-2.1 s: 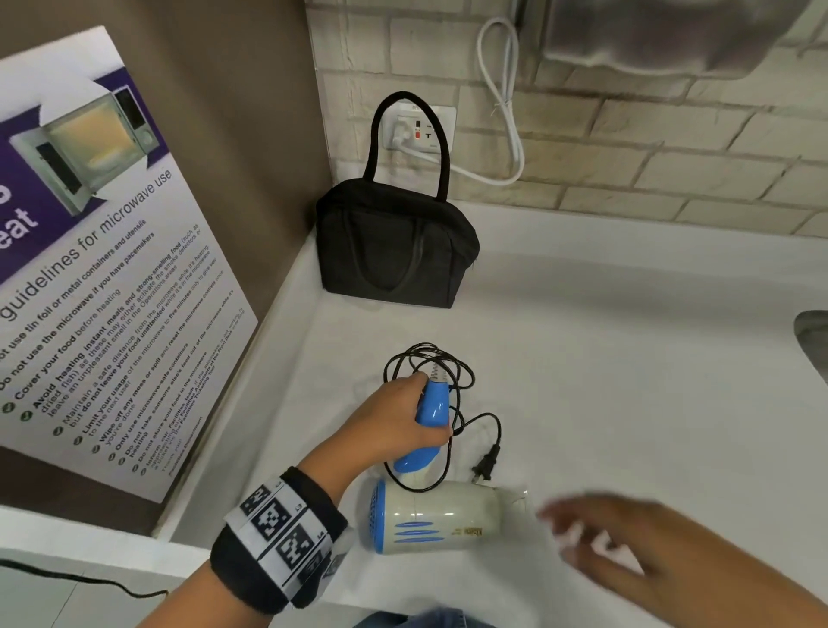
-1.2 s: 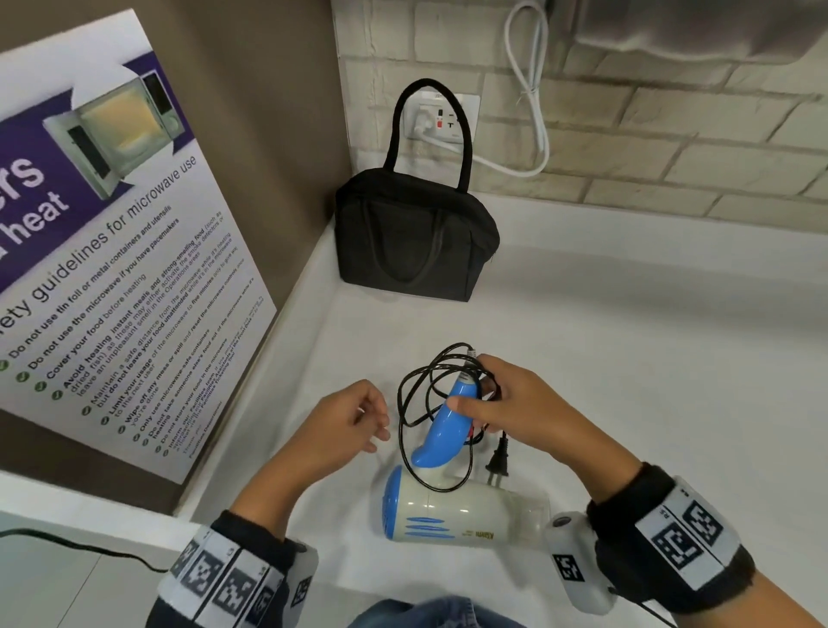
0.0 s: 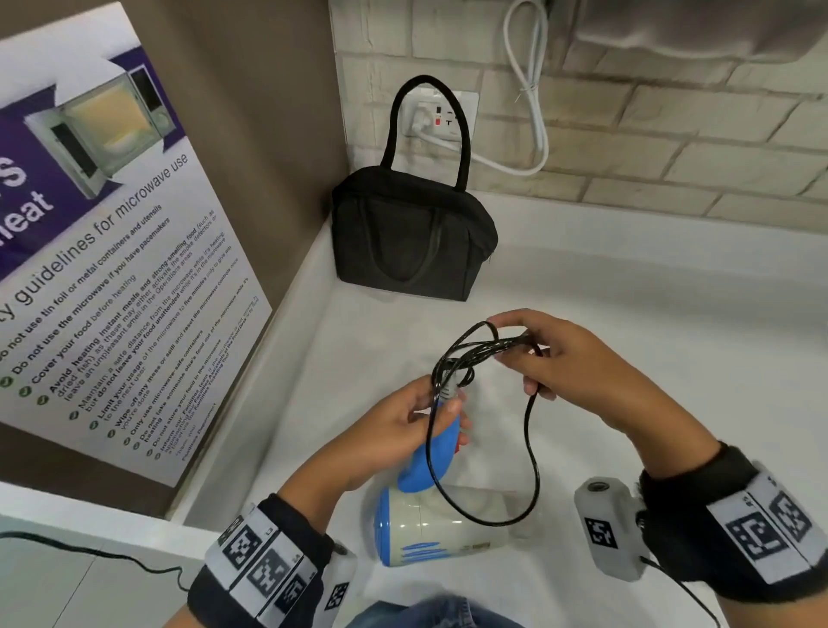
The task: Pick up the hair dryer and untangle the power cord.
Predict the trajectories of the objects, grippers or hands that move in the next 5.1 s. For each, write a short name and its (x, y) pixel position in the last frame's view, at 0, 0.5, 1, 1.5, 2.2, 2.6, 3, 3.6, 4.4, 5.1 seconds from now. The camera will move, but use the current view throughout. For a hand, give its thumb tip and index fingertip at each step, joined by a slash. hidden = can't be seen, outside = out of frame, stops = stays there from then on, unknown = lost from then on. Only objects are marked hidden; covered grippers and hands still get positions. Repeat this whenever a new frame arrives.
white and blue hair dryer: (436, 508) (434, 513) (433, 517) (435, 522) (437, 526) (431, 525) (424, 525) (431, 527) (421, 524) (420, 524)
black power cord with plug: (481, 363) (455, 308) (445, 301) (456, 325) (428, 327) (462, 303) (488, 297) (468, 380) (474, 345) (482, 341)
left hand: (458, 402)/(466, 396) (440, 390)/(457, 385) (425, 367)/(449, 381) (429, 350)/(452, 375) (432, 345)/(453, 347) (407, 342)/(433, 352) (390, 349)/(412, 351) (420, 350)/(445, 356) (369, 366)/(386, 364) (372, 362)/(390, 350)
right hand: (499, 351)/(484, 324) (552, 279)/(535, 249) (514, 297)/(498, 314) (536, 307)/(507, 306) (403, 316)/(409, 310) (480, 223)/(474, 241) (592, 199)/(574, 218) (420, 320)/(457, 354) (558, 347)/(571, 355) (551, 367)/(530, 372)

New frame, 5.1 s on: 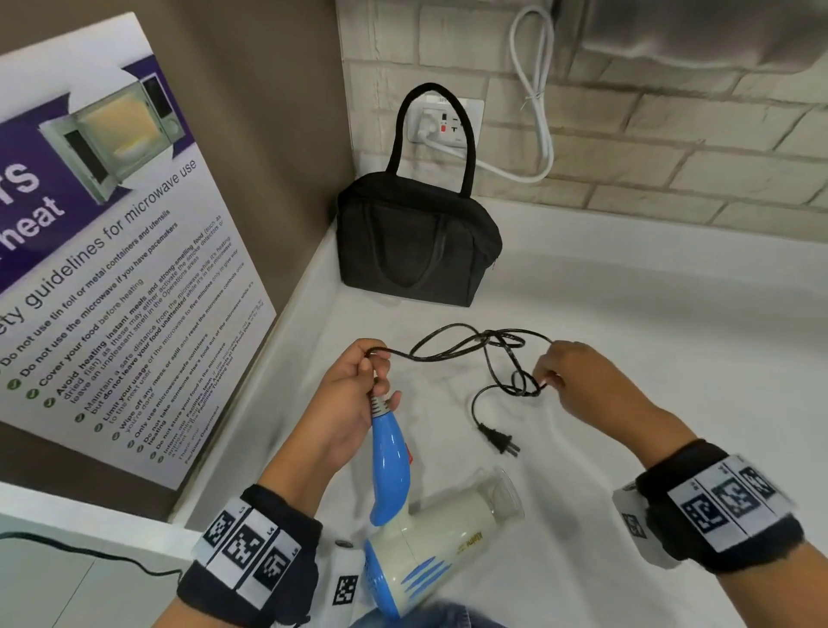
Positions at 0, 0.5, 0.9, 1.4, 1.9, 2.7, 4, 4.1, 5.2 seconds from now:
white and blue hair dryer: (422, 531) (417, 521) stops
black power cord with plug: (485, 347) (469, 364) (463, 345) (449, 324) (466, 313) (490, 353) (461, 325) (463, 326) (475, 376)
left hand: (375, 368)/(393, 356) (381, 372)/(394, 357) (450, 374)/(442, 380) (397, 335)/(419, 345) (334, 342)/(353, 352) (379, 366)/(387, 343) (317, 311)/(338, 318) (312, 310)/(336, 317) (406, 332)/(410, 338)
right hand: (554, 375)/(533, 379) (517, 323)/(509, 333) (505, 311)/(484, 287) (523, 306)/(500, 322) (613, 304)/(604, 297) (601, 272)/(559, 282) (600, 338)/(585, 341) (604, 344)/(587, 345) (460, 292)/(453, 311)

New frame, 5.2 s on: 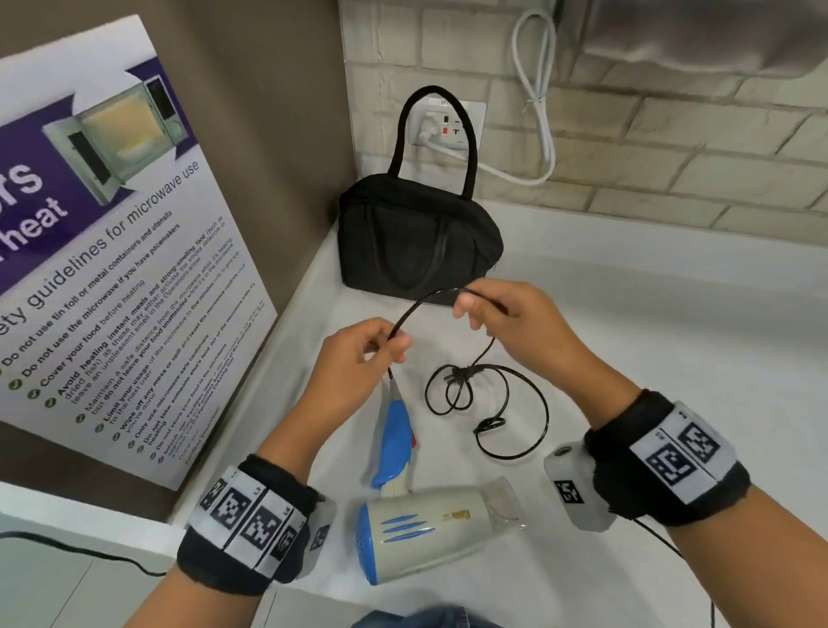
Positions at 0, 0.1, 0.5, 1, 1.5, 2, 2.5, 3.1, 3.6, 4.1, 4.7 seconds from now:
black power cord with plug: (476, 378) (478, 373) (497, 380) (483, 389) (487, 385) (466, 358) (478, 350) (460, 342) (463, 341) (470, 329) (497, 336)
left hand: (407, 334)/(411, 341) (399, 357)/(404, 358) (390, 359)/(394, 368) (447, 355)/(450, 350) (362, 324)/(380, 349) (314, 335)/(330, 357) (347, 349)/(366, 315) (403, 328)/(427, 346) (379, 298)/(398, 338) (337, 312)/(356, 338) (352, 389)/(370, 394)
right hand: (461, 294)/(454, 314) (481, 286)/(471, 304) (524, 282)/(508, 300) (503, 303)/(482, 302) (509, 341)/(513, 355) (495, 362)/(504, 382) (490, 334)/(491, 366) (485, 345)/(498, 369) (498, 358)/(499, 370) (533, 341)/(525, 365) (559, 316)/(555, 340)

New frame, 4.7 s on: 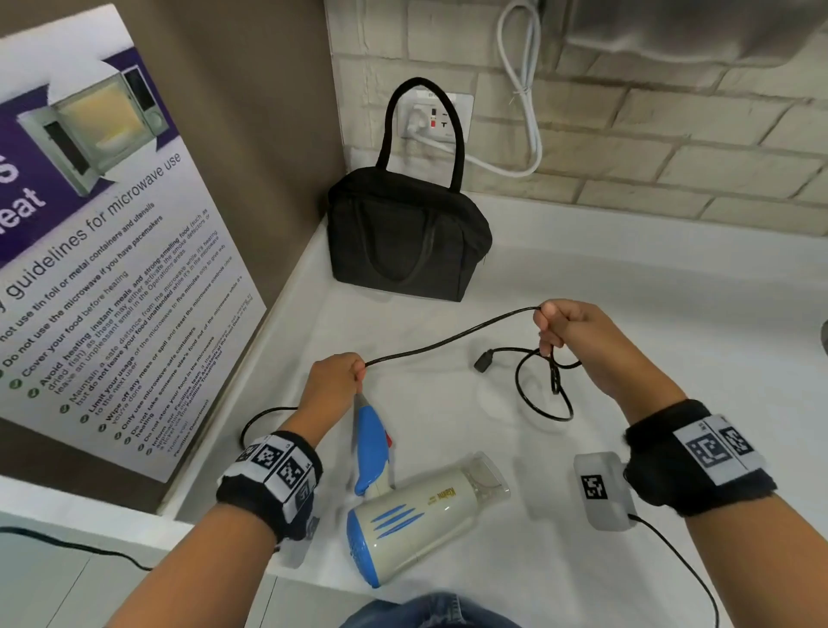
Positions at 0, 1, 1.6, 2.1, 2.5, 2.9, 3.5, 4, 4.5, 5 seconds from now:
black power cord with plug: (485, 326) (463, 340) (434, 335) (427, 350) (420, 362) (452, 346) (456, 340) (440, 331) (422, 333) (418, 333)
left hand: (342, 382)/(360, 387) (425, 340)/(450, 349) (370, 309)/(391, 333) (343, 341)/(363, 359) (340, 377)/(359, 385) (453, 360)/(453, 324) (427, 341)/(449, 348) (398, 328)/(427, 337) (366, 330)/(396, 340) (350, 334)/(377, 341)
right hand: (545, 306)/(541, 329) (482, 347)/(485, 371) (488, 365)/(492, 381) (509, 361)/(507, 379) (513, 352)/(508, 371) (485, 358)/(483, 376) (487, 322)/(470, 327) (478, 341)/(471, 361) (484, 347)/(475, 366) (500, 344)/(488, 358)

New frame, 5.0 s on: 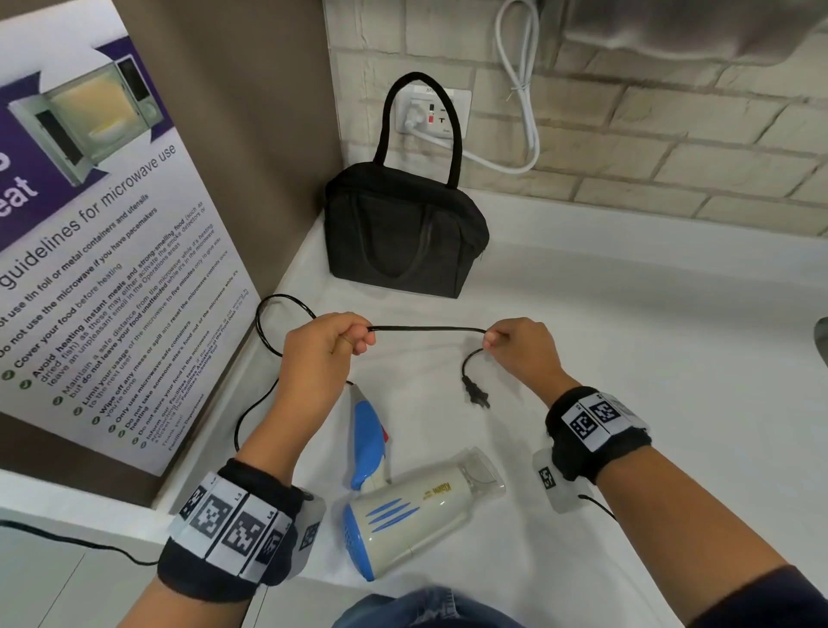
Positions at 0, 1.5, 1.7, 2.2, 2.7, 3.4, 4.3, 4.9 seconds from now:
black power cord with plug: (414, 329) (453, 342) (460, 335) (421, 289) (428, 308) (420, 301) (430, 326) (424, 326)
left hand: (346, 329)/(373, 336) (466, 344)/(471, 328) (442, 322)/(457, 327) (392, 292)/(411, 304) (420, 313)/(425, 301) (412, 301)/(416, 275) (434, 339)/(445, 322) (422, 335)/(435, 319)
right hand: (497, 341)/(484, 354) (473, 335)/(470, 351) (473, 311)/(468, 317) (495, 360)/(490, 370) (489, 346)/(474, 335) (470, 346)/(451, 349) (456, 333)/(437, 325) (438, 334)/(436, 316)

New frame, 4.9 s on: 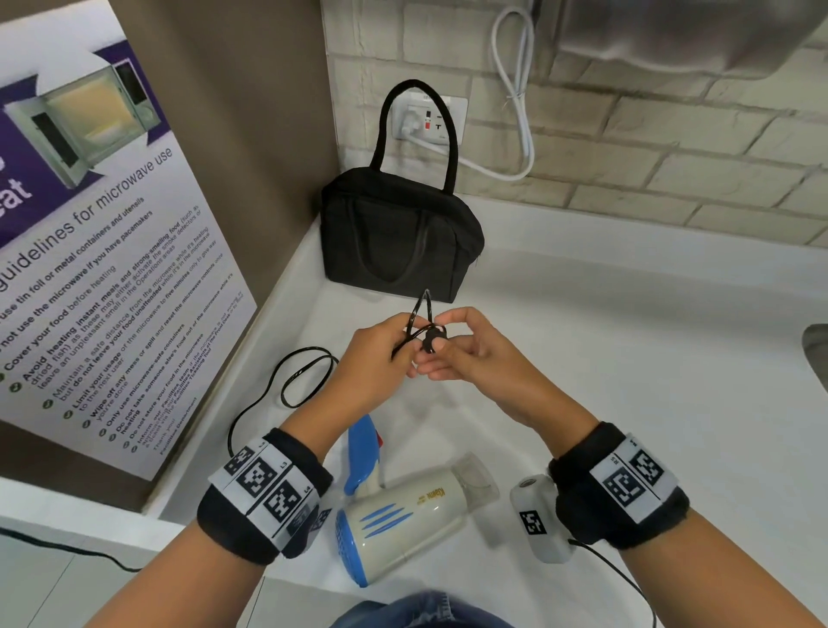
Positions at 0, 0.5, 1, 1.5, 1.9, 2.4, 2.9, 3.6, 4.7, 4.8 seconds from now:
black power cord with plug: (419, 330) (428, 342) (437, 334) (438, 331) (423, 305) (417, 326) (412, 306) (402, 305) (416, 317) (419, 321)
left hand: (417, 340)/(430, 324) (429, 347)/(434, 339) (428, 334)/(435, 329) (422, 317)/(428, 323) (399, 270)/(413, 281) (419, 281)/(433, 293) (373, 284)/(392, 295) (333, 281)/(351, 290) (351, 301)/(362, 306) (354, 316)/(368, 314)
right hand: (433, 338)/(431, 321) (438, 341)/(441, 334) (443, 329)/(450, 344) (452, 325)/(452, 325) (459, 359)/(458, 353) (444, 277)/(432, 309) (476, 328)/(470, 354) (516, 335)/(503, 351) (544, 355)/(530, 362) (548, 356)/(539, 359)

